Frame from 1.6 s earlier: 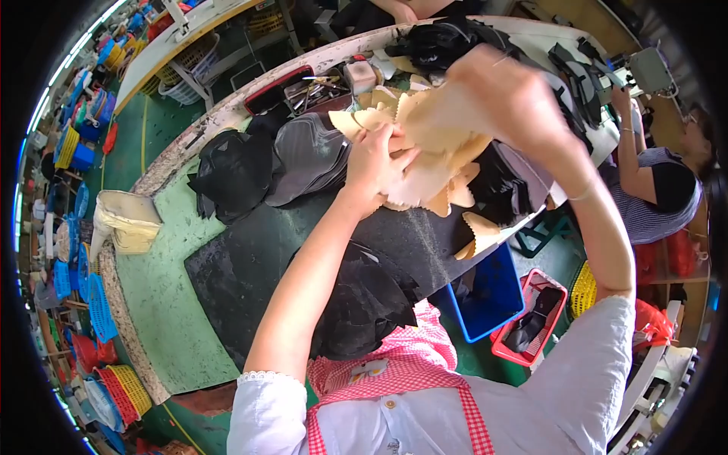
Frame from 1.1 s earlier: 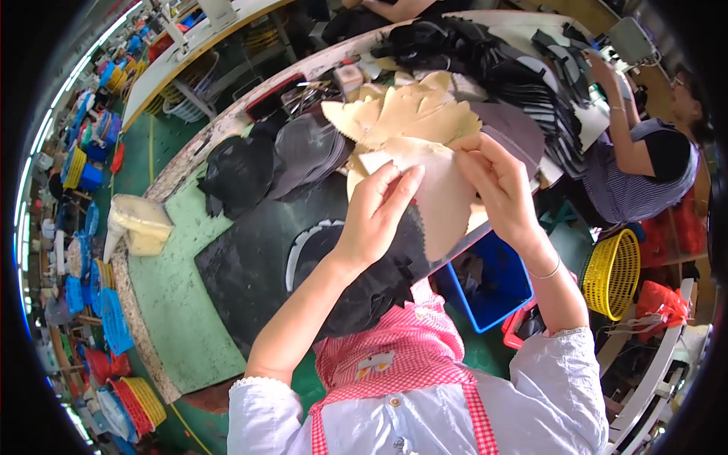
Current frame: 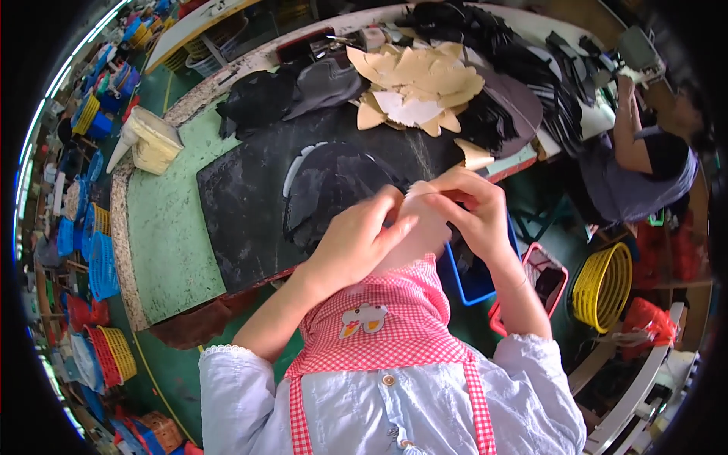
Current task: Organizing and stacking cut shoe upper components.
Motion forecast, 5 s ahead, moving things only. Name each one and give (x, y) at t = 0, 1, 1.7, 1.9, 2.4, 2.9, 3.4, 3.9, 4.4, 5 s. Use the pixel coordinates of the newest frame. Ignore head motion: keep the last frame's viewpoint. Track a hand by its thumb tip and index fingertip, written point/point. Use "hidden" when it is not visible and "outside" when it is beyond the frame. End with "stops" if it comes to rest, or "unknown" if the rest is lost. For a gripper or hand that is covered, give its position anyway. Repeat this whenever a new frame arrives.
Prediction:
white serrated lining with tan backing: (419, 227) (365, 155) (327, 185) (334, 151) (354, 145) (365, 161) (331, 164) (325, 169) stops
black shoe upper piece: (259, 100) (259, 100) (259, 100) (259, 100) (259, 100) (259, 100) (259, 100) (259, 100) (261, 94) (272, 110)
left hand: (412, 215)/(399, 215) (408, 211)/(392, 220) (307, 210)/(325, 183) (313, 192)/(324, 158) (333, 200)/(333, 161) (312, 172)/(348, 166) (311, 176)/(307, 190) (284, 117)/(265, 93) (269, 117)/(265, 115) (274, 115)/(270, 121)
right hand: (431, 202)/(429, 188) (412, 215)/(408, 204) (400, 192)/(379, 164) (375, 195)/(372, 173) (397, 173)/(398, 168) (399, 182)/(407, 172) (358, 160)/(369, 158) (352, 158)/(366, 154) (337, 149)/(348, 144) (284, 144)/(283, 131)

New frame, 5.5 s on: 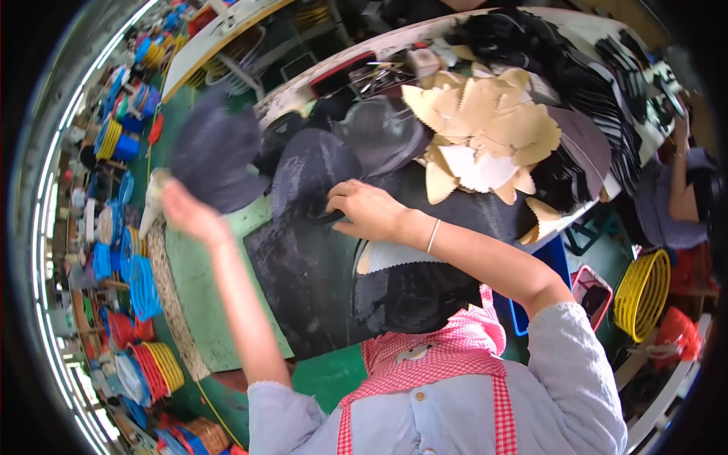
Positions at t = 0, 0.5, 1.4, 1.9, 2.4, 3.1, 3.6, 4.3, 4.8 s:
white serrated lining with tan backing: hidden hidden (503, 149) (521, 216) (541, 201) (597, 178) (524, 230) (485, 231) (447, 211)
black shoe upper piece: (216, 154) (446, 285) stops
left hand: (173, 185)/(172, 178) (416, 194)/(417, 177) (474, 194)/(459, 144) (468, 173)/(454, 132) (511, 238)/(507, 258) (543, 322)/(524, 316) (526, 205)/(517, 208) (487, 202)/(481, 197) (445, 184)/(440, 194)
right hand: (338, 225)/(335, 212) (477, 131)/(473, 123) (489, 180)/(491, 176) (539, 198)/(550, 189) (551, 166)/(562, 159) (584, 158)/(560, 150) (553, 200)/(529, 200) (534, 270)/(534, 261) (569, 257)/(569, 269)

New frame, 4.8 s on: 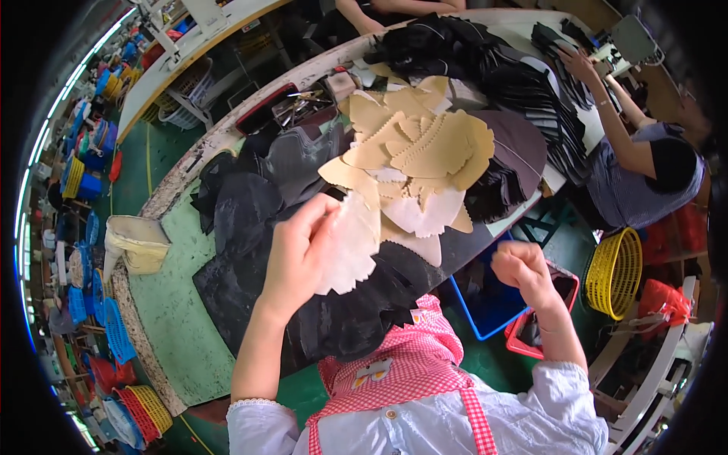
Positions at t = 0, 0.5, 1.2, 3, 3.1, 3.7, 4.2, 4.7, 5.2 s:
white serrated lining with tan backing: (347, 241) (397, 233) (371, 244) hidden hidden hidden hidden hidden hidden
white serrated lining with tan backing: hidden hidden hidden (410, 163) (411, 161) (393, 225) (335, 210) (344, 327) (326, 283)
black shoe upper piece: (245, 213) (245, 213) (245, 213) (309, 280) (341, 317) stops
left hand: (340, 215)/(339, 225) (378, 231)/(368, 229) (388, 287)/(380, 286) (287, 311)/(280, 289) (322, 337)/(317, 313) (375, 205)/(388, 226) (384, 247)/(378, 246) (317, 326)/(319, 309) (308, 299)/(306, 311)
right hand: (497, 265)/(500, 276) (430, 222)/(430, 211) (393, 291)/(399, 279) (425, 166)/(425, 154) (425, 167)/(423, 156) (410, 212)/(396, 197) (394, 250)/(401, 240) (447, 237)/(440, 220) (368, 275)/(384, 277)

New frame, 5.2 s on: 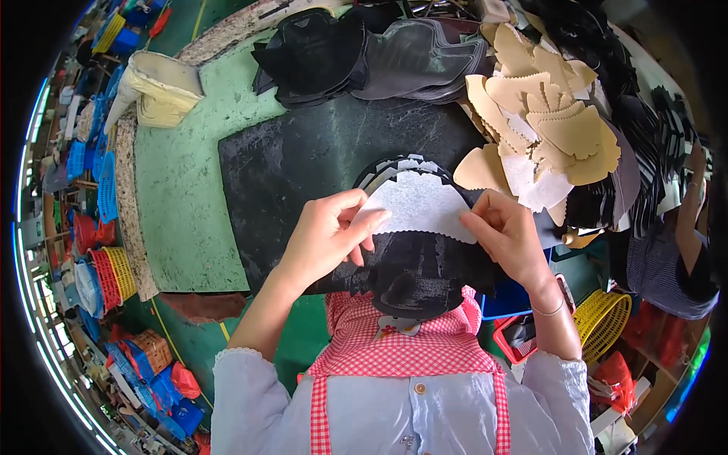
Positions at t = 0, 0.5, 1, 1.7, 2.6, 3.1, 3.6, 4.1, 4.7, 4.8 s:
white serrated lining with tan backing: hidden hidden hidden hidden (595, 133) (500, 78) (494, 125) (501, 184) (450, 231) (432, 224)
black shoe upper piece: (313, 53) (313, 53) (322, 47) (254, 175) (454, 266) stops
left hand: (385, 218)/(371, 230) (365, 128)/(339, 105) (333, 74)/(324, 74) (199, 94)/(204, 77) (532, 139)/(533, 147) (488, 111)/(494, 141) (495, 149)/(477, 176) (508, 212)/(481, 223) (377, 225)/(430, 223) (363, 180)/(406, 202)
right hand: (464, 220)/(477, 229) (471, 206)/(500, 215) (459, 192)/(473, 185) (519, 129)/(511, 108) (608, 129)/(608, 116) (522, 146)/(527, 123) (509, 175)/(512, 161) (506, 227)/(506, 210) (487, 252)/(494, 242) (479, 228)/(487, 231)

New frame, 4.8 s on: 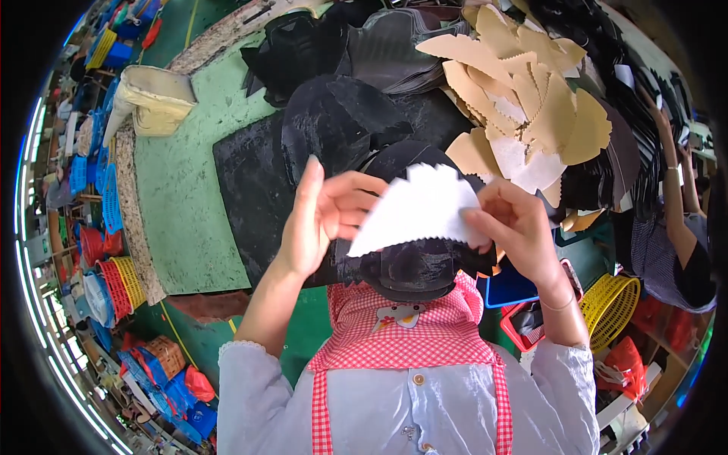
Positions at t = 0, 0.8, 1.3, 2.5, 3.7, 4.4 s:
white serrated lining with tan backing: (419, 210) (408, 178) hidden hidden hidden hidden
white serrated lining with tan backing: (464, 52) (465, 50) (420, 171) (459, 145) (410, 178) (408, 183)
black shoe upper piece: (339, 123) (336, 109) (390, 194) stops
left hand: (342, 172)/(389, 190) (316, 152)/(327, 115) (472, 238)/(448, 226) (488, 228)/(477, 224) (371, 188)/(360, 207) (320, 73)/(306, 51)
right hand: (467, 212)/(476, 214) (506, 69)/(515, 74) (496, 175)/(502, 165) (500, 231)/(504, 220) (453, 176)/(463, 175) (452, 172)/(469, 170)

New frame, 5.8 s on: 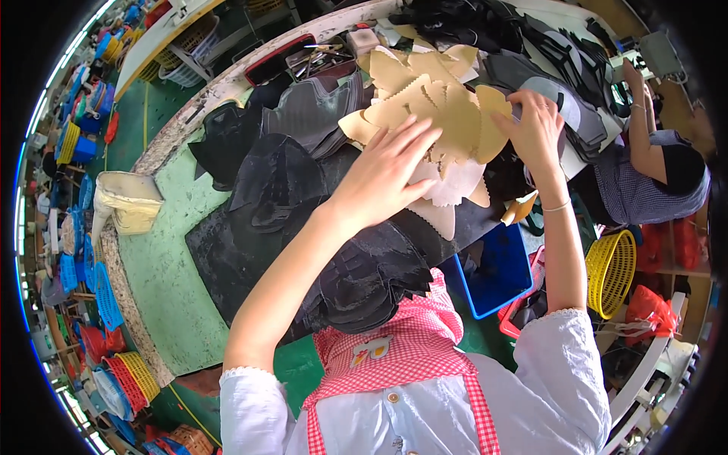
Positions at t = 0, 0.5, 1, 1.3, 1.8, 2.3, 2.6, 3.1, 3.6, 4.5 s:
white serrated lining with tan backing: (491, 123) (480, 108) (373, 150) (404, 203) (377, 291) (334, 279) (315, 233) (307, 230) (310, 221) (310, 221)
black shoe upper piece: (279, 182) (279, 182) (279, 182) (279, 182) (279, 182) (279, 182) (279, 182) (279, 182) (272, 176) (364, 270)
left hand: (425, 176)/(430, 136) (448, 168)/(442, 182) (416, 205)/(409, 208) (428, 225)/(405, 235) (344, 280)/(367, 258) (279, 270)/(331, 236) (306, 256)/(299, 270) (307, 241)/(298, 262) (239, 210)/(244, 190) (429, 163)/(422, 114)
right hand: (502, 114)/(517, 95) (496, 112)/(503, 106) (429, 204)/(431, 196) (428, 231)/(430, 221) (479, 207)/(471, 209) (405, 246)/(409, 238) (374, 227)/(390, 231) (355, 214)/(378, 210) (414, 200)/(417, 192) (478, 121)/(475, 115)

